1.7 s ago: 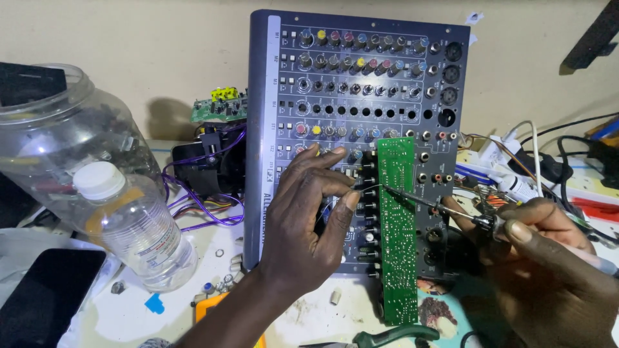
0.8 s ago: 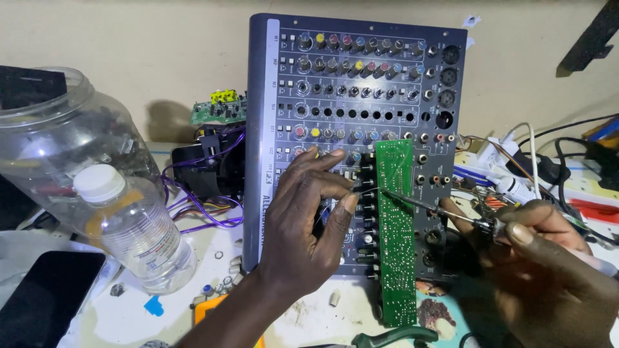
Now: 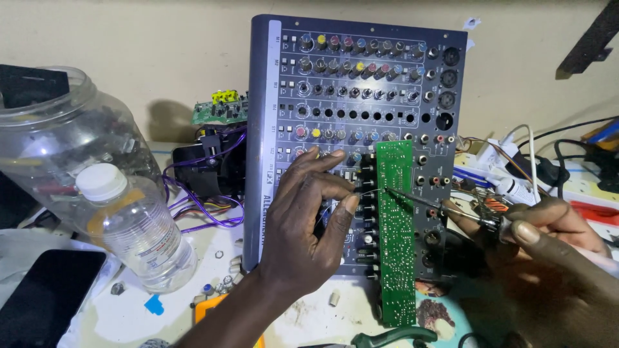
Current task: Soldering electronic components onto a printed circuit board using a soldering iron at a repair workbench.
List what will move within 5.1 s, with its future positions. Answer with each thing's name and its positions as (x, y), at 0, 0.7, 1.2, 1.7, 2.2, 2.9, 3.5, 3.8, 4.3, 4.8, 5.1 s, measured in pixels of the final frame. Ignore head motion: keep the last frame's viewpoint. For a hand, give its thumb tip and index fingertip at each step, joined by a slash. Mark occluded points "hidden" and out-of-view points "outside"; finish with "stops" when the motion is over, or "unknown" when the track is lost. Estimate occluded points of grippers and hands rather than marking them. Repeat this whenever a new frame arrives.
soldering iron with translucent handle: (504, 229) (507, 254) (469, 280) (467, 279) (465, 280) (476, 280) (478, 276) (480, 271) stops
right hand: (518, 228)/(521, 238) (503, 244)/(499, 283) (462, 268)/(449, 297) (460, 272)/(450, 294) (461, 273)/(453, 291) (477, 268)/(475, 330) (482, 287)/(497, 270) (488, 277)/(500, 261) (490, 279)/(497, 263) stops

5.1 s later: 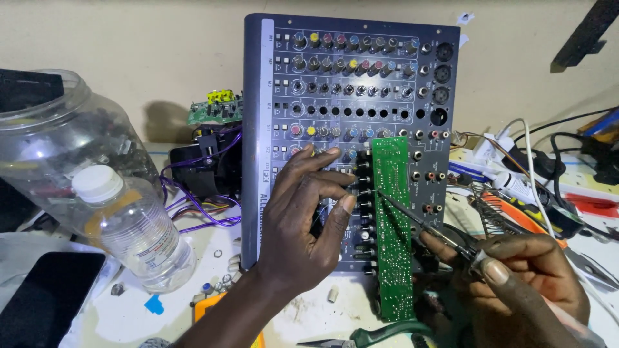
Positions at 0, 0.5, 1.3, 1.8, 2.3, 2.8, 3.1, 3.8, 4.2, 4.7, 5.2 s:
soldering iron with translucent handle: (479, 260) (495, 257) (481, 258) (482, 257) (494, 255) (484, 255) (482, 255) (515, 251) (505, 257) (492, 251) (487, 251)
right hand: (491, 272)/(495, 255) (506, 260)/(513, 252) (500, 263)/(495, 250) (498, 261)/(494, 255) (512, 257)/(506, 248) (507, 252)/(499, 247) (496, 254)/(491, 250) (526, 253)/(529, 247) (517, 261)/(521, 251) (513, 252)/(504, 252) (503, 252)/(498, 255)

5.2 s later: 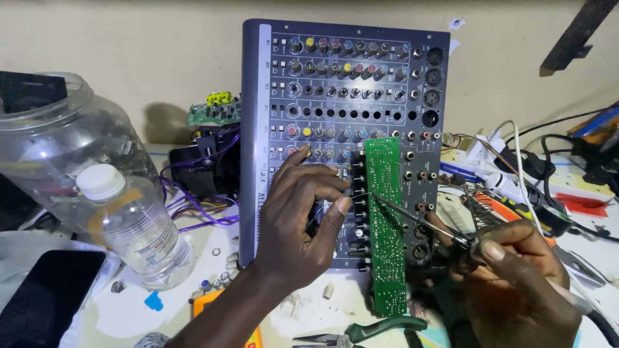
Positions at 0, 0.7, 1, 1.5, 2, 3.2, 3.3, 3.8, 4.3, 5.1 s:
soldering iron with translucent handle: (476, 246) (475, 246) (480, 248) (476, 248) (476, 255) (474, 260) (497, 258) (500, 256) (478, 266) (485, 262)
right hand: (490, 248)/(487, 251) (492, 248)/(485, 249) (494, 245)/(492, 248) (492, 246)/(490, 256) (485, 249)/(498, 254) (479, 258)/(491, 253) (507, 261)/(506, 258) (508, 257)/(513, 252) (474, 272)/(494, 257) (491, 267)/(505, 259)

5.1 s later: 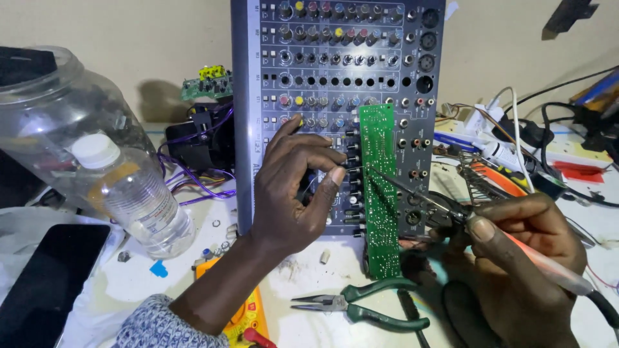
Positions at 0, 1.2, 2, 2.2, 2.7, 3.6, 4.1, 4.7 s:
right hand: (477, 226)/(491, 218) (479, 237)/(493, 219) (466, 232)/(496, 213) (470, 230)/(495, 225) (489, 234)/(488, 233) (482, 233)/(483, 234) (479, 230)/(479, 224) (482, 230)/(481, 226)

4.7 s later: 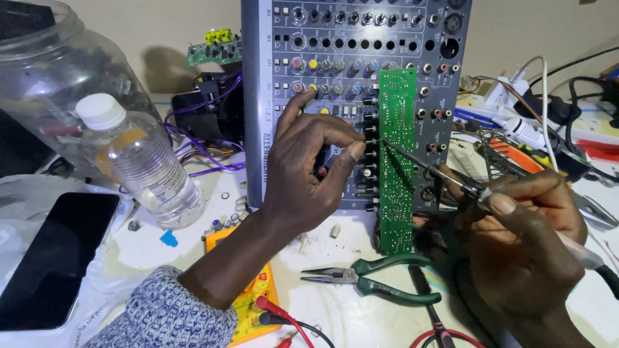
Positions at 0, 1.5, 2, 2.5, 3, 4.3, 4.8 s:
right hand: (505, 204)/(503, 201) (505, 203)/(505, 200) (505, 203)/(503, 200) (505, 204)/(502, 200) (508, 203)/(514, 208) (506, 205)/(504, 199) (505, 204)/(503, 201)

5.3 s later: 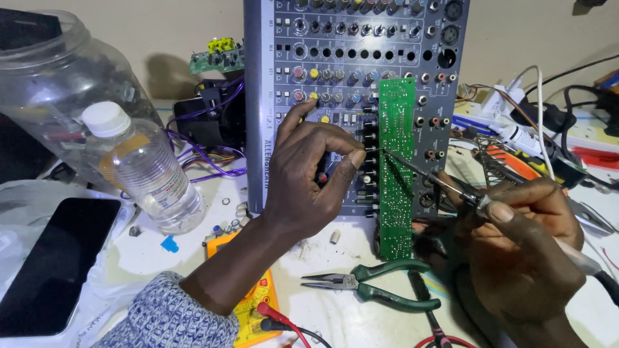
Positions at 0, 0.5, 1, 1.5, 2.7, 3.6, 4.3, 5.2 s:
soldering iron with translucent handle: (483, 205) (484, 205) (483, 205) (483, 207) (485, 206) (483, 207) (485, 208) (475, 217)
right hand: (504, 212)/(499, 207) (504, 212)/(501, 208) (499, 211)/(499, 207) (498, 211)/(504, 209) (504, 213)/(501, 208) (506, 214)/(511, 215) (506, 212)/(507, 213) (490, 219)/(502, 221)

